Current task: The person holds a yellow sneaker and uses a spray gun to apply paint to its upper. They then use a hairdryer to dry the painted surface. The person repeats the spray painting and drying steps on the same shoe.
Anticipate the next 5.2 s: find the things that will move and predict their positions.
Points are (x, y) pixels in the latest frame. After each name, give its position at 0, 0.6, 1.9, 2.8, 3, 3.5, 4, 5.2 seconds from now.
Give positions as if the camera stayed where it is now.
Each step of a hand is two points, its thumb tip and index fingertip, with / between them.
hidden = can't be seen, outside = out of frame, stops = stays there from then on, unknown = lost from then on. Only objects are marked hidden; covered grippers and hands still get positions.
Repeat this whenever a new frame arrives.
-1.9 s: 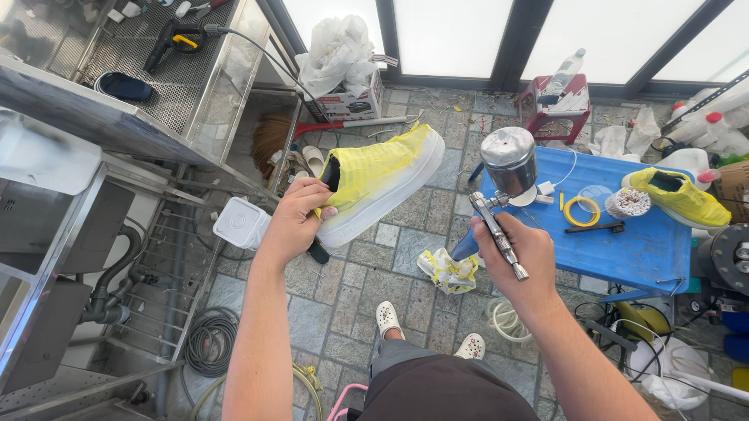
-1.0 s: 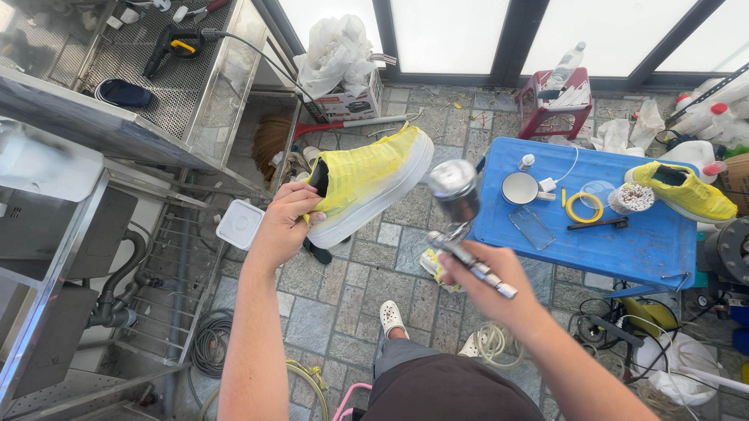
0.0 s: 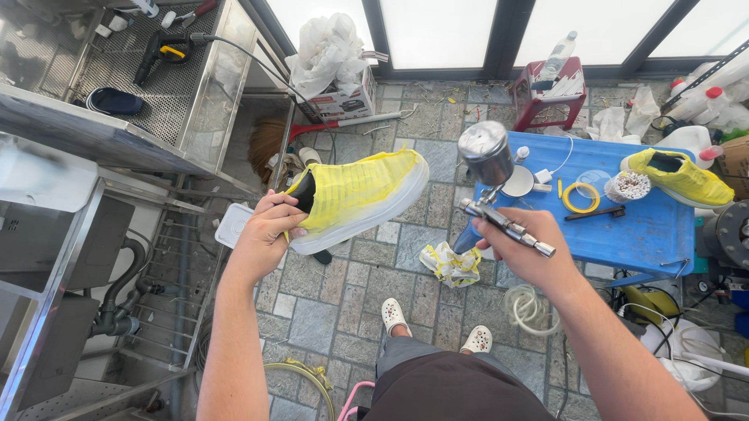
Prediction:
yellow masked sneaker with white sole: (355, 199) (365, 209) (373, 205) (373, 208) (370, 205) (367, 208) (364, 216) (370, 216)
metal spray gun with paint cup: (489, 199) (442, 239) (459, 224) (444, 222) (434, 242) (485, 219) (445, 214) (464, 199)
left hand: (299, 232)/(309, 219) (361, 203)/(353, 204) (378, 226)/(368, 190) (377, 227)/(369, 191) (376, 227)/(368, 191) (364, 233)/(319, 173) (362, 191)/(346, 157) (352, 180)/(338, 152)
right hand: (477, 223)/(479, 230) (434, 268)/(448, 274) (450, 253)/(460, 257) (441, 252)/(454, 253) (431, 272)/(442, 278) (468, 248)/(470, 249) (447, 245)/(459, 236) (417, 240)/(430, 219)

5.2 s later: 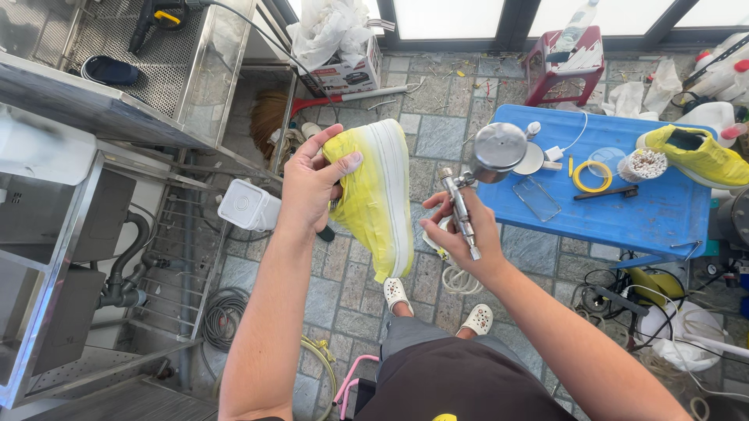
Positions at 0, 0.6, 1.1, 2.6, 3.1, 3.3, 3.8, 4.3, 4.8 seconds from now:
yellow masked sneaker with white sole: (374, 196) (385, 201) (369, 181) (364, 182) (371, 186) (366, 185) (360, 176) (365, 186) (368, 188)
metal spray gun with paint cup: (474, 181) (475, 179) (454, 169) (442, 212) (466, 168) (441, 205) (419, 261) (446, 213) (451, 201)
left hand: (356, 158)/(342, 128) (366, 162)/(357, 133) (370, 153)/(357, 116) (358, 149)/(340, 114) (373, 163)/(358, 121) (369, 159)/(355, 118) (361, 149)/(341, 109) (367, 157)/(349, 118) (369, 165)/(354, 124)
right hand: (424, 223)/(437, 201) (444, 206)/(455, 200) (453, 203)/(477, 197) (445, 244)/(465, 240) (461, 202)/(481, 201) (445, 237)/(467, 233) (429, 294)/(438, 281) (446, 243)/(461, 238) (452, 232)/(466, 228)

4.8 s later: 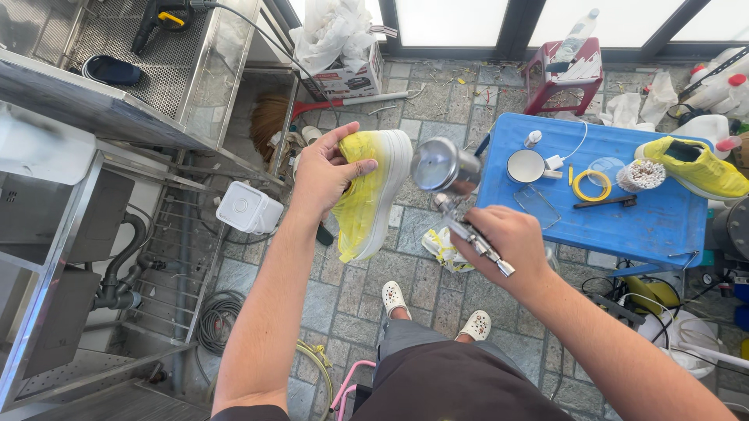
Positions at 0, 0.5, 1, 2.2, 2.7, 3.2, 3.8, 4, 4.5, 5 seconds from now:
yellow masked sneaker with white sole: (371, 191) (349, 154) (347, 144) (478, 235) (599, 309) outside outside outside outside outside
metal spray gun with paint cup: (454, 203) (455, 231) (443, 250) outside outside outside outside outside outside outside
left hand: (373, 168)/(358, 127) (311, 104)/(292, 97) (296, 92)/(283, 95) (481, 206)/(487, 201) (613, 288)/(617, 286) outside outside outside outside outside
right hand: (454, 234)/(469, 231) (455, 259)/(467, 251) (451, 280)/(459, 264) (684, 396)/(695, 384) outside outside outside outside outside outside

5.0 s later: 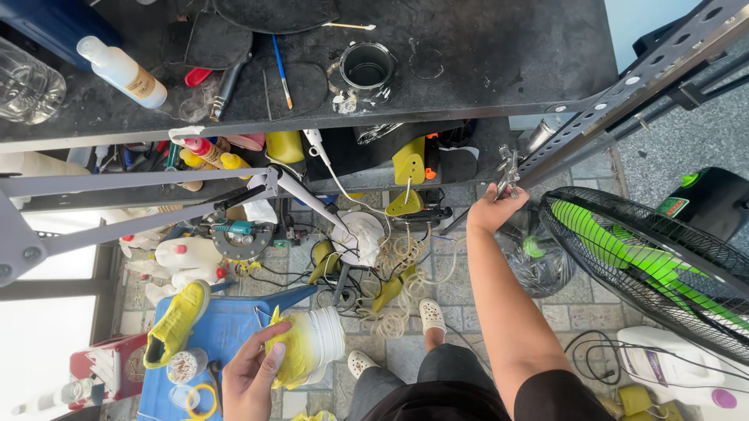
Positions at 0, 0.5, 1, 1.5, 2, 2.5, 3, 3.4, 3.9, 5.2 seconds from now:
yellow masked sneaker with white sole: (305, 346) (309, 347) (314, 348) (316, 345) (312, 350) (306, 357) outside outside outside outside
metal spray gun with paint cup: (518, 159) (513, 157) (521, 140) (517, 154) (518, 169) (546, 203) (546, 203) (546, 203) hidden hidden
pink and white hairdryer: (314, 139) (314, 139) (314, 139) (314, 139) (314, 139) (314, 139) (333, 115) (352, 288) outside outside
left hand: (280, 348)/(286, 328) (285, 346)/(290, 327) (289, 351)/(294, 331) (291, 347)/(296, 327) (289, 350)/(296, 332) (272, 359)/(285, 343) outside outside outside outside
right hand: (493, 185)/(513, 184) (490, 181)/(503, 175) (488, 167)/(502, 169) (478, 175)/(492, 180) (464, 185)/(482, 188) (355, 153)/(371, 141) (335, 120)/(348, 103) (401, 299)/(408, 280) outside/(348, 406) outside

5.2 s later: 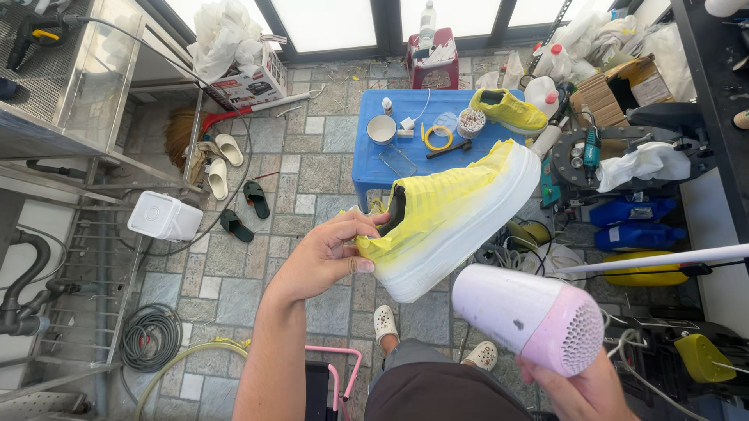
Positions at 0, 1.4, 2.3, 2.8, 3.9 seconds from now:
yellow masked sneaker with white sole: (451, 220) (437, 212) (435, 217) (434, 219) (428, 215)
pink and white hairdryer: (532, 322) (483, 341) (570, 346) (640, 376) (520, 345)
left hand: (371, 270)/(379, 243) (363, 265)/(367, 242) (356, 270)/(361, 243) (352, 269)/(359, 246) (351, 264)/(355, 241)
right hand: (537, 363)/(534, 308) (510, 364)/(497, 343) (546, 318)/(553, 302) (567, 316)/(572, 301) (510, 345)/(501, 327)

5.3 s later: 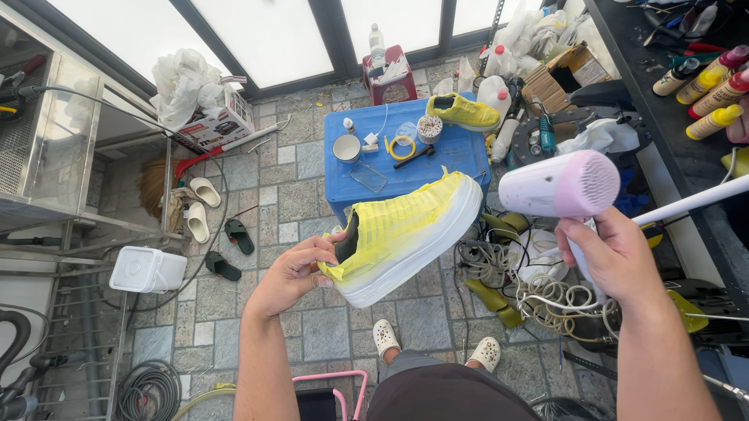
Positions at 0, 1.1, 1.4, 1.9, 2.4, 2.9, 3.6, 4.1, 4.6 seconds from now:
yellow masked sneaker with white sole: (404, 237) (392, 237) (396, 237) (384, 252) (396, 236) (393, 230) (383, 197) (364, 210) (361, 223)
pink and white hairdryer: (564, 193) (519, 215) (493, 234) (492, 239) (481, 256) (468, 290) (450, 297) (405, 323) (431, 264)
left hand: (332, 287)/(338, 269) (340, 274)/(346, 249) (359, 265)/(364, 242) (388, 258)/(376, 235) (387, 228)/(385, 222) (386, 231)/(380, 210) (380, 219)/(350, 184) (357, 188)/(338, 154) (346, 183)/(334, 155)
right hand: (568, 224)/(561, 218) (525, 247)/(518, 242) (504, 261)/(498, 259) (499, 271)/(493, 267) (493, 292)/(490, 261) (499, 307)/(486, 278) (471, 306)/(466, 277) (434, 328)/(424, 303) (448, 287)/(445, 260)

